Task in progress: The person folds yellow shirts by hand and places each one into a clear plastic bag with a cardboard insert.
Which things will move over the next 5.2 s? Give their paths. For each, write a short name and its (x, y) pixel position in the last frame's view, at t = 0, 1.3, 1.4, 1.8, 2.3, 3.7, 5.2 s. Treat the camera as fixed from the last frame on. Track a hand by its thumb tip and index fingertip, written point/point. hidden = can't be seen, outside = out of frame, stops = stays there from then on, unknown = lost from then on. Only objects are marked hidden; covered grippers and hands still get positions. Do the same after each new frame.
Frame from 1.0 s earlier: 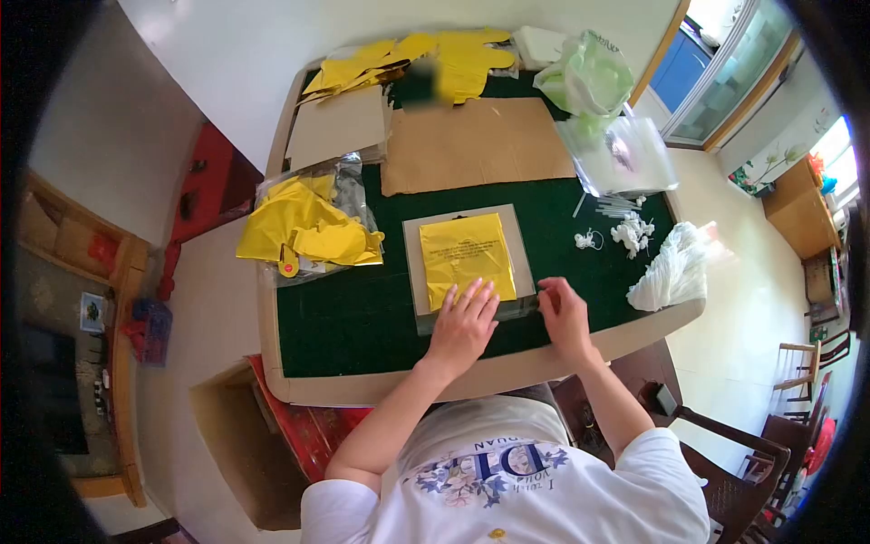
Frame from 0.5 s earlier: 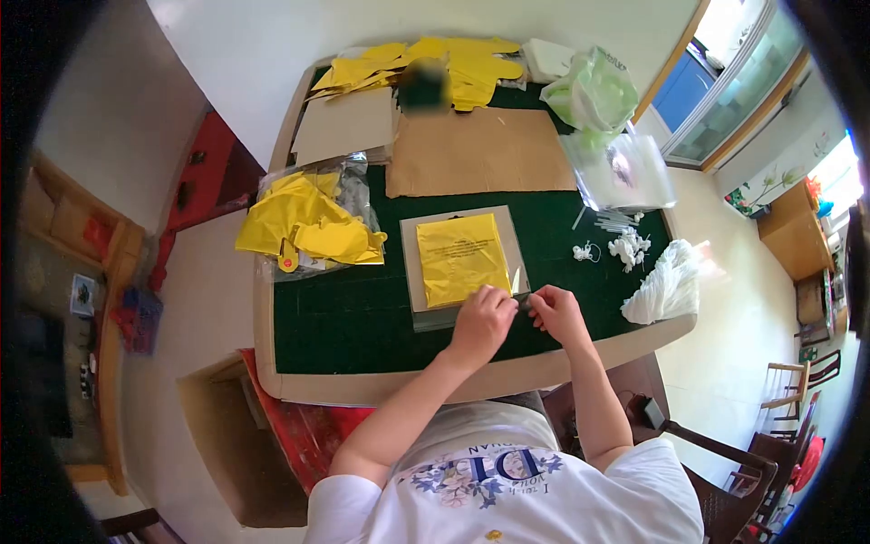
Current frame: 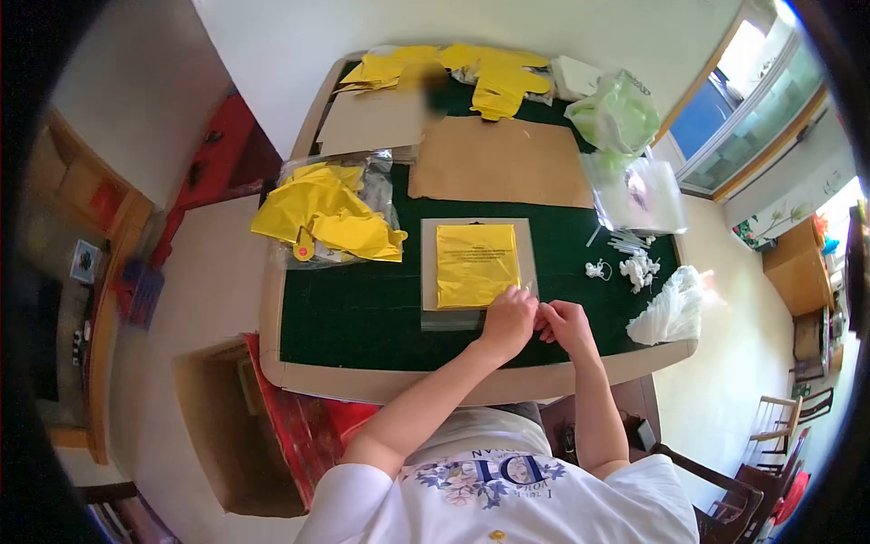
clear plastic bag with folded yellow shirt and cardboard insert: (477, 269) (477, 266) (480, 269) (480, 269) (476, 265) (481, 265) (507, 267)
left hand: (532, 316)/(529, 313) (511, 311)/(507, 309) (453, 301)/(447, 304) (396, 297)/(392, 295) (511, 319)/(508, 316) (508, 314)/(510, 299) (470, 318)/(469, 314)
right hand: (541, 307)/(537, 319) (542, 306)/(541, 315) (542, 306)/(543, 317) (543, 305)/(544, 316) (540, 307)/(542, 315) (542, 305)/(543, 315) (566, 333)/(552, 317)

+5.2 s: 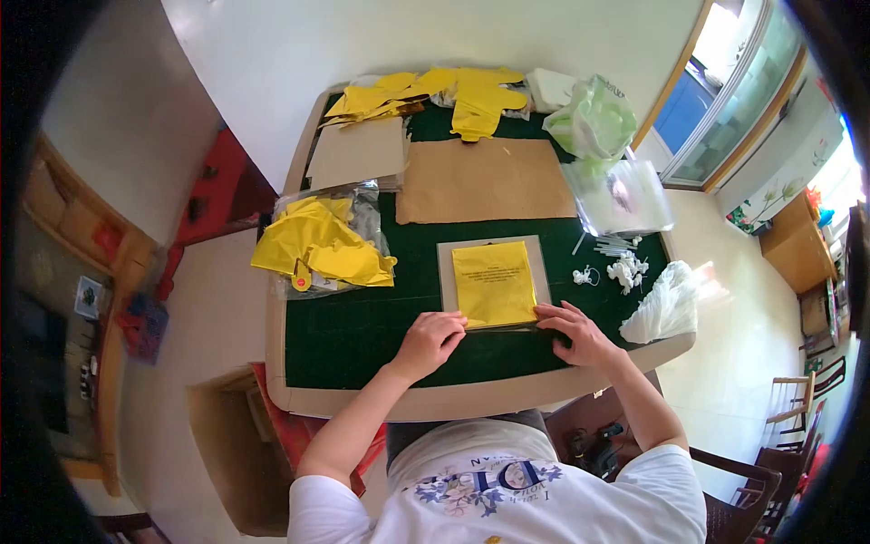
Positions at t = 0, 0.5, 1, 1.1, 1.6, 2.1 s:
left hand: (462, 335)/(461, 330) (459, 325)/(455, 323) (458, 322)/(454, 321) (458, 321)/(454, 320) (457, 320)/(454, 319) (442, 313)/(444, 305)
right hand: (557, 341)/(542, 326) (542, 311)/(547, 308) (548, 311)/(554, 302) (551, 313)/(557, 306) (546, 301)/(555, 303) (552, 298)/(557, 295)

